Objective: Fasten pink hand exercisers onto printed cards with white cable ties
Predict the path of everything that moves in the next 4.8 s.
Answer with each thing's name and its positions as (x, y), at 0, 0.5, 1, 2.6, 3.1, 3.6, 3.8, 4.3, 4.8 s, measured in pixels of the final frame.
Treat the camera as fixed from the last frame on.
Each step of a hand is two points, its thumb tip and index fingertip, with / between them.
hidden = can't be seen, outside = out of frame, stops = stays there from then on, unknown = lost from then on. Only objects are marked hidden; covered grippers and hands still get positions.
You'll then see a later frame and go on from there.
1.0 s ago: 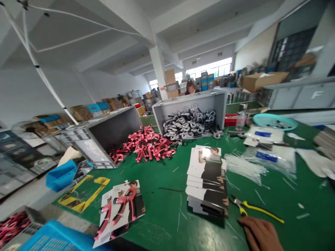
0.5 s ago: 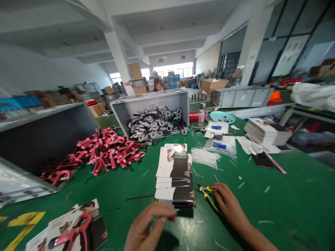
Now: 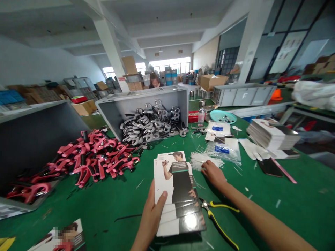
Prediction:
printed backing card: (175, 178) (174, 180) (170, 182) (146, 198) (145, 199) (139, 200) (143, 198) (142, 199) (156, 190)
white cable tie: hidden (205, 165) (201, 172) (145, 185) (144, 186) (140, 191) (145, 190) hidden hidden
left hand: (165, 190)/(157, 177) (163, 192)/(155, 179) (161, 194)/(156, 181) (140, 207)/(142, 205) (138, 190)/(143, 188) (136, 192)/(140, 184) (120, 196)/(139, 188) (135, 199)/(138, 186) (140, 213)/(144, 208)
right hand: (203, 170)/(202, 169) (204, 163)/(204, 167) (200, 165)/(201, 172) (144, 186)/(144, 189) (144, 189)/(145, 191) (144, 193)/(140, 195) (143, 195)/(143, 196) (196, 164)/(196, 166) (202, 163)/(202, 166)

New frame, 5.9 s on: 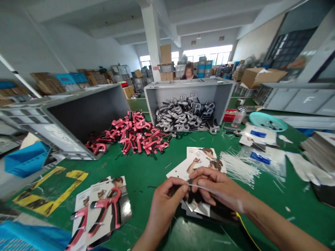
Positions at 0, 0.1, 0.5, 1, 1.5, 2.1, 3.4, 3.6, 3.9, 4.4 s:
printed backing card: (189, 174) (189, 174) (193, 184) (188, 182) stops
white cable tie: (200, 186) (197, 180) (203, 157) (188, 161) (187, 160) (186, 164) (176, 168) (178, 168) (177, 167) (177, 171)
left hand: (188, 187)/(189, 189) (186, 185)/(187, 188) (173, 180)/(167, 173) (166, 169)/(171, 168) (175, 171)/(174, 168) (178, 172)/(176, 168) (175, 187)/(179, 188) (178, 180)/(179, 174) (178, 178)/(179, 170) (175, 175)/(172, 168)
right hand: (199, 183)/(192, 183) (194, 182)/(190, 181) (190, 164)/(190, 168) (181, 162)/(181, 165) (181, 161)/(180, 164) (180, 166)/(178, 167) (175, 164)/(175, 166) (176, 164)/(176, 166) (180, 165)/(174, 167) (178, 172)/(177, 171)

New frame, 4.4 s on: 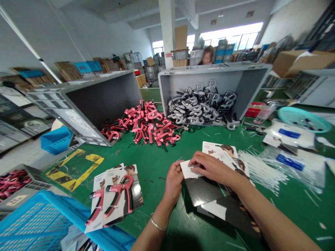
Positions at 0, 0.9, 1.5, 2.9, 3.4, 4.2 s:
printed backing card: (204, 183) (226, 186) (226, 182) (227, 193) stops
pink hand exerciser: hidden hidden (170, 137) (226, 181) (228, 179) (231, 186)
white cable tie: (191, 167) (206, 194) (213, 196) stops
left hand: (189, 171)/(186, 163) (204, 187)/(197, 175) (175, 134)/(173, 132) (224, 160)/(230, 161) (226, 173)/(229, 174) (229, 176)/(233, 176)
right hand: (193, 169)/(191, 168) (271, 179)/(264, 177) (229, 191)/(221, 186) (240, 197)/(236, 192) (233, 185)/(229, 187) (232, 186)/(229, 190)

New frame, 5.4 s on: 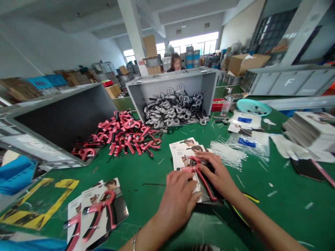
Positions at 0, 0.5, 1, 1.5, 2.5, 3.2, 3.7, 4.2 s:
yellow-handled cutting pliers: (242, 202) (242, 202) (242, 202) (242, 202) (242, 202) (242, 202) (230, 196) (243, 177)
printed backing card: (195, 178) (195, 178) (195, 178) (195, 178) (195, 178) (191, 175) (178, 177) (184, 155)
pink hand exerciser: (197, 173) (192, 174) (192, 174) (192, 174) (192, 174) (190, 167) (175, 172) (183, 154)
white cable tie: hidden (187, 189) (189, 185) (190, 186) (191, 189) (184, 183) (164, 181) (179, 162)
left hand: (198, 194)/(196, 185) (181, 191)/(182, 188) (184, 187)/(184, 186) (186, 188)/(187, 190) (189, 192)/(192, 196) (185, 190)/(184, 182) (164, 177)/(168, 173) (181, 161)/(178, 153)
right hand: (202, 166)/(197, 160) (198, 195)/(194, 193) (194, 187)/(192, 190) (195, 189)/(195, 193) (192, 190)/(194, 193) (193, 186)/(192, 190) (240, 210)/(234, 196) (239, 183)/(225, 175)

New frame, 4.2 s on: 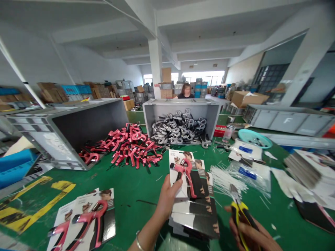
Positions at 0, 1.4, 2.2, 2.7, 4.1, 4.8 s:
yellow-handled cutting pliers: (240, 208) (198, 198) (192, 201) (237, 231) (231, 249) (231, 249)
printed backing card: (184, 174) (168, 166) (172, 169) hidden (108, 211) (108, 211)
printed backing card: (199, 183) (199, 183) (199, 183) (199, 183) (199, 183) (187, 189)
pink hand exerciser: (184, 173) (168, 166) (173, 169) hidden (106, 210) (106, 210)
white cable tie: (178, 181) (169, 178) (173, 185) hidden (93, 228) (93, 228)
white cable tie: hidden hidden hidden hidden (219, 213) (198, 195)
left hand: (181, 179)/(179, 172) (170, 176)/(165, 167) (168, 187)/(165, 174) unknown
right hand: (236, 214)/(223, 203) (201, 207)/(197, 189) (190, 214)/(188, 205) (233, 241)/(237, 230) (210, 201)/(208, 204) (197, 198)/(197, 205)

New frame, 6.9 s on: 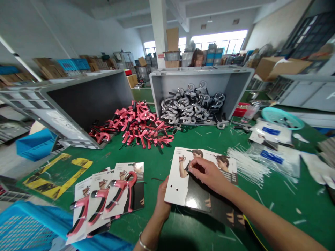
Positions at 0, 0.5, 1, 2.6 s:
left hand: (179, 184)/(180, 179) (181, 174)/(180, 180) (179, 164)/(177, 160) (191, 167)/(188, 160)

